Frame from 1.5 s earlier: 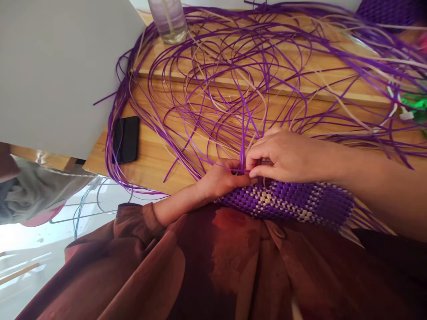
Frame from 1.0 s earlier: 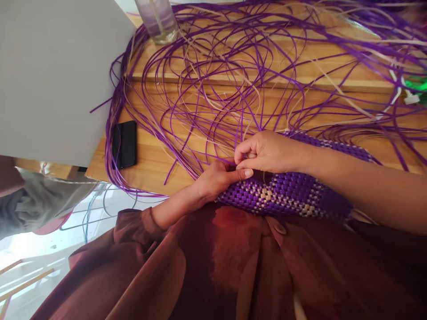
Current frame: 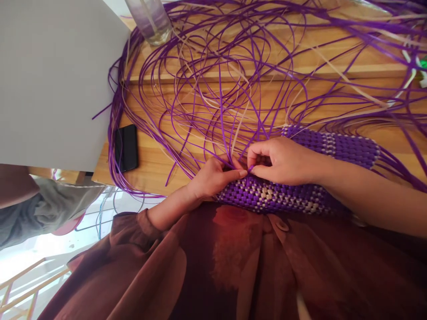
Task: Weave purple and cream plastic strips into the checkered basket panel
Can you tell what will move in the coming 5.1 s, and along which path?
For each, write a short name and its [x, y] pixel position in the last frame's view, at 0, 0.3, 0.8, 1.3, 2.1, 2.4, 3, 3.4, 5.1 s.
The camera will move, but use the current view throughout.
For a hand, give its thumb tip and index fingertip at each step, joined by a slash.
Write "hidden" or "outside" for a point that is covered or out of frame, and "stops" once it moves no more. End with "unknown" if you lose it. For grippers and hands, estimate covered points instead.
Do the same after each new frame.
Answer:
purple and cream checkered woven panel: [295, 182] [296, 176] [300, 175] [298, 171] [299, 172] [299, 169] [293, 180] [293, 182] [289, 176]
long purple plastic weaving strip: [250, 169] [247, 167] [247, 180] [252, 194] [252, 189] [251, 188] [284, 110] hidden hidden
right hand: [253, 169]/[250, 170] [255, 169]/[251, 167] [254, 189]/[251, 185] [256, 205]/[261, 207] [248, 201]/[255, 204] [247, 195]/[255, 199] [277, 108]/[283, 112] unknown

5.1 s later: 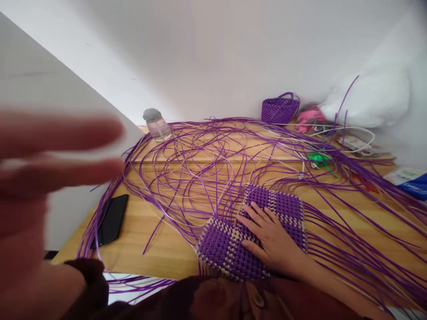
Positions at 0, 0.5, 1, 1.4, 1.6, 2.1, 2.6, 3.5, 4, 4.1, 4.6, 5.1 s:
purple and cream checkered woven panel: [257, 236] [256, 242] [259, 235] [255, 233] [256, 230] [256, 233] [252, 232] [252, 227] [250, 232] [249, 235] [250, 234] [253, 235]
long purple plastic weaving strip: hidden hidden hidden [220, 209] [214, 207] [242, 203] [261, 183] [214, 206] [221, 206] [220, 209] [213, 215] [214, 214]
right hand: [245, 243]/[236, 218] [247, 241]/[237, 218] [248, 245]/[236, 227] [232, 231]/[223, 219] [217, 223]/[214, 218] [266, 174]/[269, 177] [285, 168]/[287, 160] [220, 209]/[211, 202] [227, 215]/[227, 219] [227, 217]/[226, 222] [212, 214]/[212, 217] [216, 211]/[214, 214]

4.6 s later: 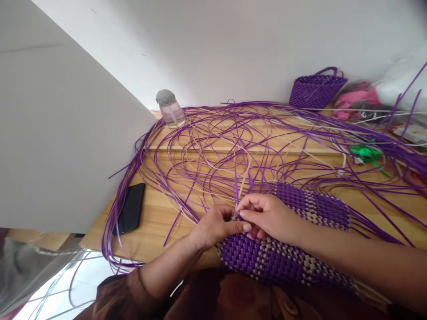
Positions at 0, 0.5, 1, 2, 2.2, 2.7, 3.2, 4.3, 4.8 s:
long purple plastic weaving strip: [239, 213] [241, 213] [242, 214] [252, 209] [234, 205] [238, 202] [243, 205] [242, 212] [243, 212]
left hand: [252, 228]/[245, 226] [254, 225]/[246, 222] [251, 224]/[244, 224] [248, 223]/[242, 225] [248, 223]/[242, 223] [248, 223]/[241, 221] stops
right hand: [238, 213]/[238, 215] [242, 210]/[240, 212] [245, 211]/[241, 212] [247, 218]/[255, 221] [237, 211]/[239, 217] [240, 206]/[242, 208] [245, 205]/[248, 207] [246, 210]/[242, 214] [251, 217]/[249, 219]

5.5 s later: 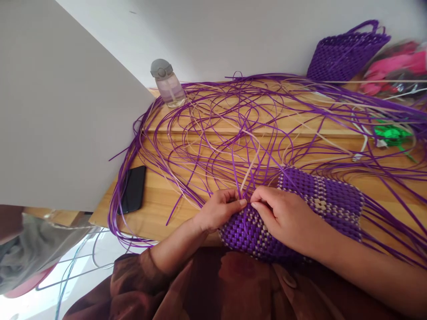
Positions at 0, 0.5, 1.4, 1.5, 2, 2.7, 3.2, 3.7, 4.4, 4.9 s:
long purple plastic weaving strip: [250, 203] [257, 204] [254, 200] [254, 200] [257, 204] [262, 217] [249, 194] [267, 209] [251, 198] [249, 195]
right hand: [257, 201]/[256, 207] [254, 205]/[258, 214] [259, 206]/[265, 216] [258, 206]/[266, 216] [262, 227]/[260, 211] [268, 229]/[273, 239] [251, 191]/[252, 199] [274, 213]/[276, 217] [253, 198]/[254, 199] [254, 198]/[248, 193]

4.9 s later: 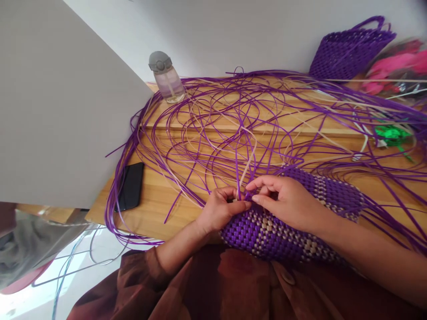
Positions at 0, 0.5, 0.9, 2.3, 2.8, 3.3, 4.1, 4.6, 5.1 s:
long purple plastic weaving strip: [249, 194] [242, 194] [238, 193] [254, 157] [236, 188] [199, 64] [220, 174] [225, 171] [230, 169]
right hand: [254, 197]/[248, 192] [247, 197]/[245, 198] [244, 193]/[245, 198] [278, 114]/[250, 140] [238, 194]/[240, 194] [181, 63]/[192, 111] [218, 172]/[225, 177] unknown

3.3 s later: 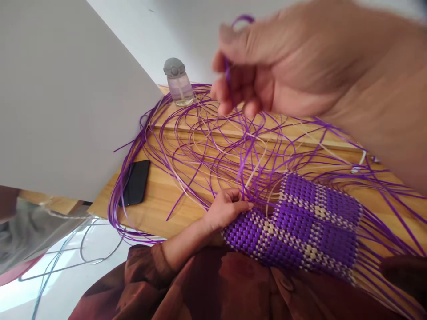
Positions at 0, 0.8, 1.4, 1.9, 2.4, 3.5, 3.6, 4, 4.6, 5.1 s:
long purple plastic weaving strip: [229, 76] [227, 175] [232, 173] [237, 171] hidden [227, 184] [227, 184] [248, 202] stops
left hand: [256, 205]/[250, 206] [255, 206]/[253, 205] [256, 205]/[249, 207] [254, 205]/[251, 204] [255, 205]/[248, 207] [253, 200]/[250, 194] [254, 200]/[251, 194] [251, 200]/[243, 199] stops
right hand: [213, 73]/[217, 114] [225, 173]/[231, 179] unknown

